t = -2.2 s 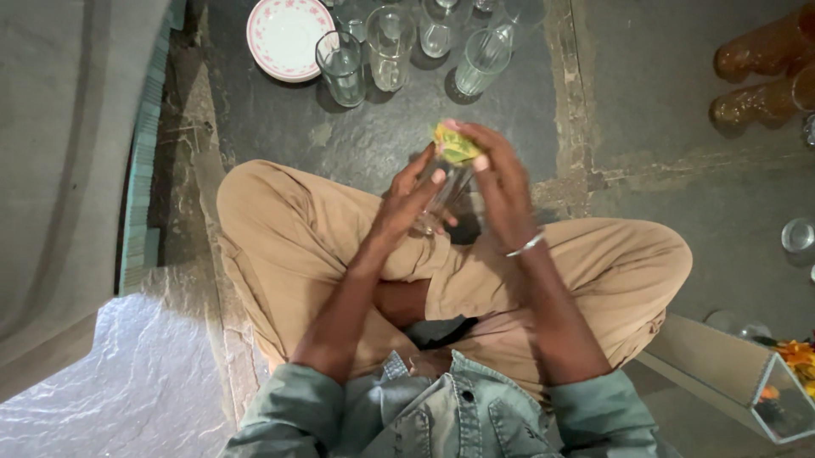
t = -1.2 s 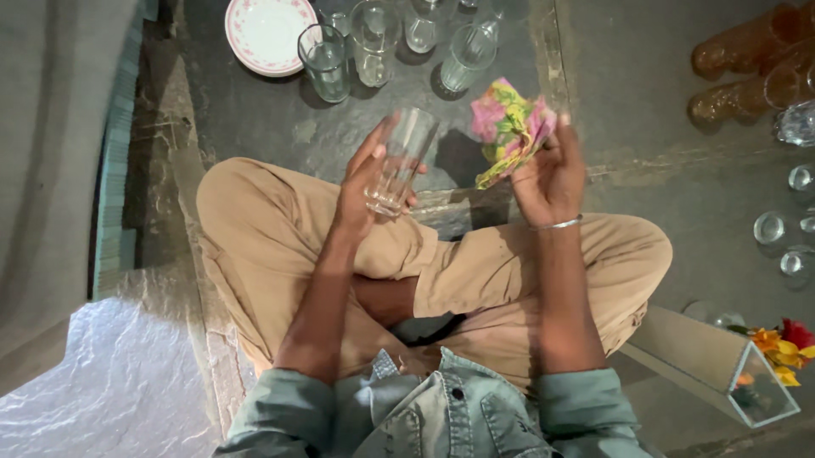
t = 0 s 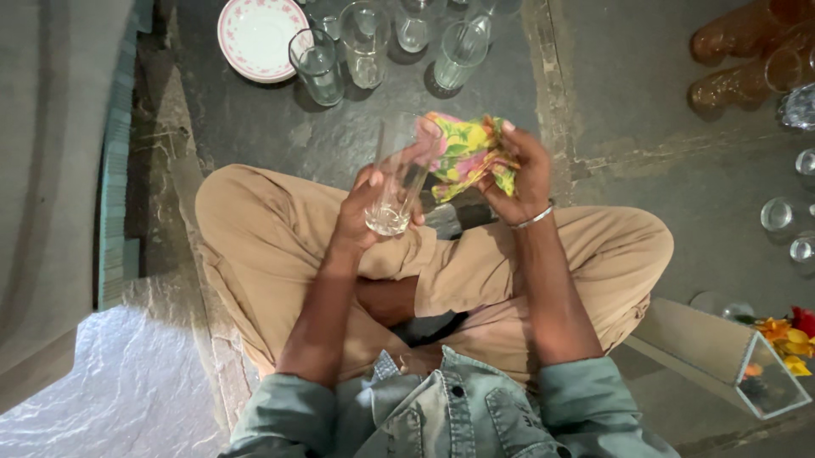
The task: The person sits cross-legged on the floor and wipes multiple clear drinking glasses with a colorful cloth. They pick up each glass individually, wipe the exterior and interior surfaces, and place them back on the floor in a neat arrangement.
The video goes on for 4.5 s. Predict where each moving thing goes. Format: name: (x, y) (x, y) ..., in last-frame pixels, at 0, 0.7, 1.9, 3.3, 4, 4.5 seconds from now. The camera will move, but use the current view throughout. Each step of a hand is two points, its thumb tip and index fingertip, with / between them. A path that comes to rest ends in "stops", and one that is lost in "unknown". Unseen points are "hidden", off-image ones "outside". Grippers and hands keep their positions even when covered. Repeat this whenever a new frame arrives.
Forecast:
colorful floral cloth: (469, 154) (458, 152) (420, 215) (426, 204) (428, 201) (421, 215)
tall clear drinking glass: (400, 176) (385, 172) (405, 208) (406, 190) (420, 189) (412, 197)
left hand: (375, 176)/(421, 147) (361, 172)/(406, 138) (373, 158)/(405, 188) (400, 159)/(394, 138) (395, 157)/(398, 139) (380, 165)/(397, 131)
right hand: (498, 144)/(489, 138) (482, 152)/(474, 151) (447, 257)/(409, 219) (432, 263)/(407, 212) (422, 242)/(409, 184) (434, 269)/(412, 207)

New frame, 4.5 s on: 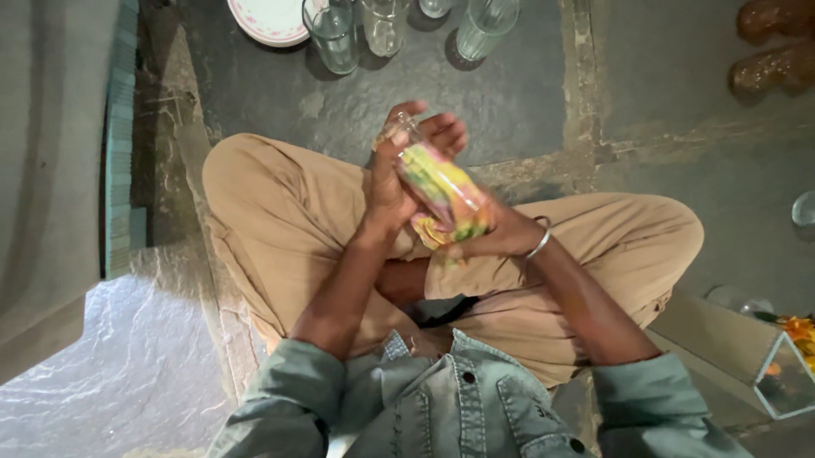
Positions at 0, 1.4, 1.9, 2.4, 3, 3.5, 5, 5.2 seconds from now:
colorful floral cloth: (442, 193) (445, 197) (447, 153) (437, 163) (468, 188) (435, 165) (433, 147) (380, 164)
tall clear drinking glass: (433, 174) (437, 173) (442, 145) (436, 156) (450, 167) (387, 147) (373, 147) (371, 134)
left hand: (400, 140)/(419, 103) (433, 143)/(442, 105) (422, 145)/(417, 118) (412, 132)/(431, 108) (432, 179)/(440, 91) (373, 117)/(396, 118) (337, 113)/(366, 120) (350, 131)/(375, 118)
right hand: (454, 250)/(432, 185) (450, 254)/(431, 223) (454, 225)/(434, 162) (453, 216)/(425, 161) (484, 250)/(453, 170) (436, 211)/(424, 174) (455, 186)/(450, 170) (397, 213)/(388, 180)

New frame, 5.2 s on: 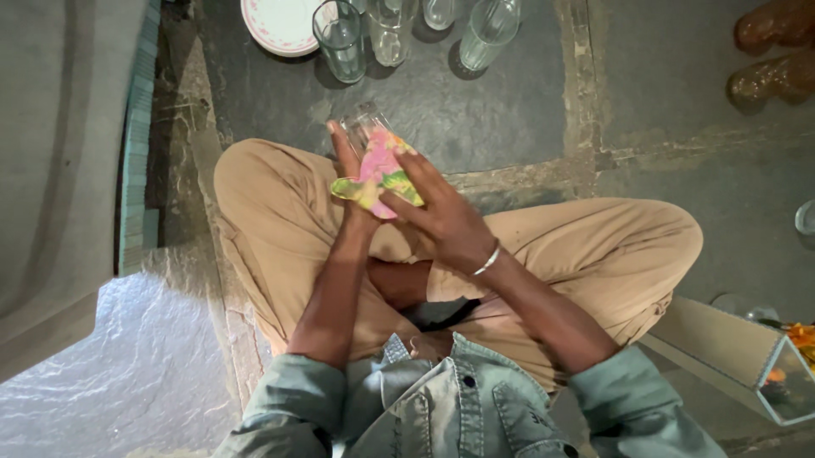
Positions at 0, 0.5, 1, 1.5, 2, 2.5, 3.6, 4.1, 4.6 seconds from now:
colorful floral cloth: (378, 176) (416, 138) (433, 170) (451, 212) (528, 126) (477, 177) (618, 104) (508, 158) (524, 162)
tall clear drinking glass: (372, 146) (421, 174) (407, 152) (450, 180) (488, 161) (434, 129) (446, 80) outside outside
left hand: (351, 144)/(376, 131) (437, 162)/(432, 146) (427, 139)/(416, 121) (466, 184)/(452, 137) (494, 206)/(473, 138) (451, 162)/(434, 122) (495, 103)/(452, 37) unknown
right hand: (397, 222)/(386, 190) (446, 162)/(437, 134) (435, 208)/(433, 151) (467, 154)/(443, 155) (573, 134)/(540, 102) (439, 214)/(451, 161) (662, 92)/(631, 73) (506, 145)/(509, 151) (523, 152)/(518, 166)

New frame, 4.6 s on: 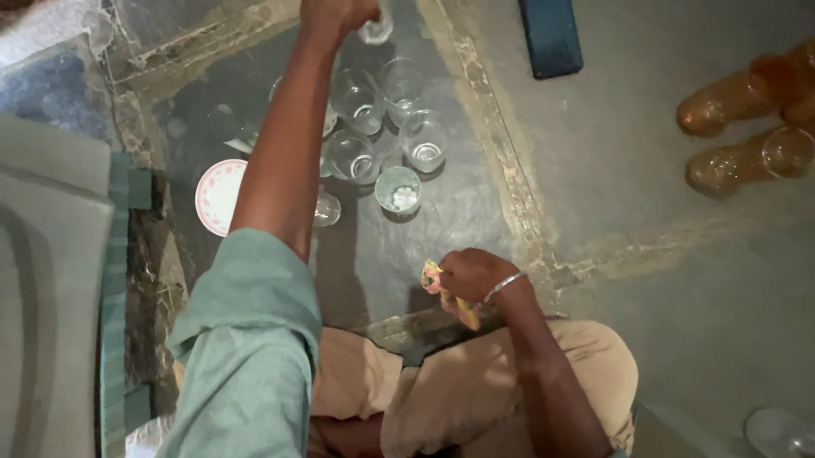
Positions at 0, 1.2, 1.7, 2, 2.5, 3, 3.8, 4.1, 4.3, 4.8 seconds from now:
colorful floral cloth: (446, 290) (432, 305) (436, 288) (555, 248) (681, 254) (645, 227) (605, 235) (498, 248) (485, 261) (476, 215)
tall clear drinking glass: (374, 22) (337, 102) (337, 102) (337, 102) (337, 102) (337, 102) (337, 102) (337, 102) (337, 102) hidden
short clear glass tumbler: outside outside outside outside outside outside (438, 308) (353, 299) (345, 289) (344, 273)
left hand: (374, 27)/(356, 6) (363, 62)/outside unknown
right hand: (439, 282)/(442, 292) (433, 303)/(436, 311) (454, 294)/(456, 307) (556, 250)/(545, 269) (686, 223)/(656, 235) (638, 238)/(623, 250) (627, 257)/(601, 256) (535, 257)/(515, 248) (529, 259)/(499, 233) (509, 234)/(493, 220)

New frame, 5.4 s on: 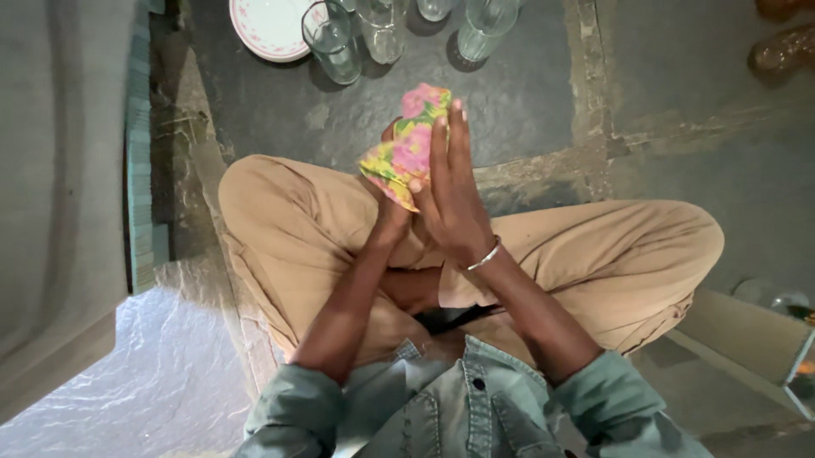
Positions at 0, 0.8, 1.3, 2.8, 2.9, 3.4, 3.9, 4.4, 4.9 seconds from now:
colorful floral cloth: (407, 146) (407, 148) (419, 152) (483, 178) (486, 177) (481, 205) (493, 169) (450, 158) (429, 181)
short clear glass tumbler: hidden hidden hidden (464, 196) (468, 193) (486, 222) (465, 186) (446, 167) (429, 148)
left hand: (401, 144)/(403, 112) (412, 155)/(396, 115) (387, 142)/(406, 123) (475, 209)/(471, 147) (473, 207)/(471, 148) (485, 234)/(501, 176) (447, 167)/(444, 149) (411, 153)/(436, 152) (387, 162)/(418, 152)
right hand: (408, 191)/(434, 128) (404, 197)/(428, 135) (470, 163)/(458, 134) (479, 148)/(451, 146) (479, 151)/(453, 151) (476, 176)/(456, 173) (503, 137)/(475, 150) (434, 182)/(443, 152) (432, 179)/(472, 135)

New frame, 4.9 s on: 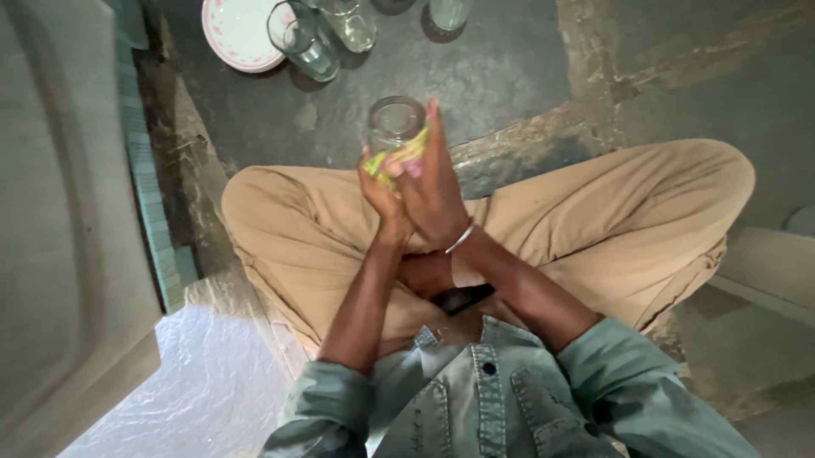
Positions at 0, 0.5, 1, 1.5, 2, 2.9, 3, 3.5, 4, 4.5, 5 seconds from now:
colorful floral cloth: (397, 162) (420, 158) (448, 144) (436, 146) (472, 170) (463, 153) (470, 149) (444, 149) (421, 167) (427, 126) (410, 123)
short clear glass tumbler: (396, 130) (412, 147) (427, 153) (424, 144) (442, 157) (440, 156) (440, 159) (421, 139) (420, 152) (409, 143) (396, 132)
left hand: (364, 153)/(393, 136) (373, 134)/(403, 128) (385, 135)/(406, 124) (390, 133)/(403, 123) (434, 156)/(423, 126) (424, 145)/(420, 125) (419, 146)/(419, 127) (395, 130)/(399, 114) (400, 132)/(422, 134) (373, 130)/(386, 124) (362, 130)/(379, 117)
right hand: (399, 159)/(429, 106) (436, 152)/(439, 101) (460, 127)/(462, 82) (452, 140)/(459, 86) (481, 112)/(444, 124) (500, 107)/(471, 84) (503, 102)/(469, 78) (441, 132)/(448, 89) (420, 133)/(414, 123) (463, 107)/(441, 91) (440, 114)/(437, 96)

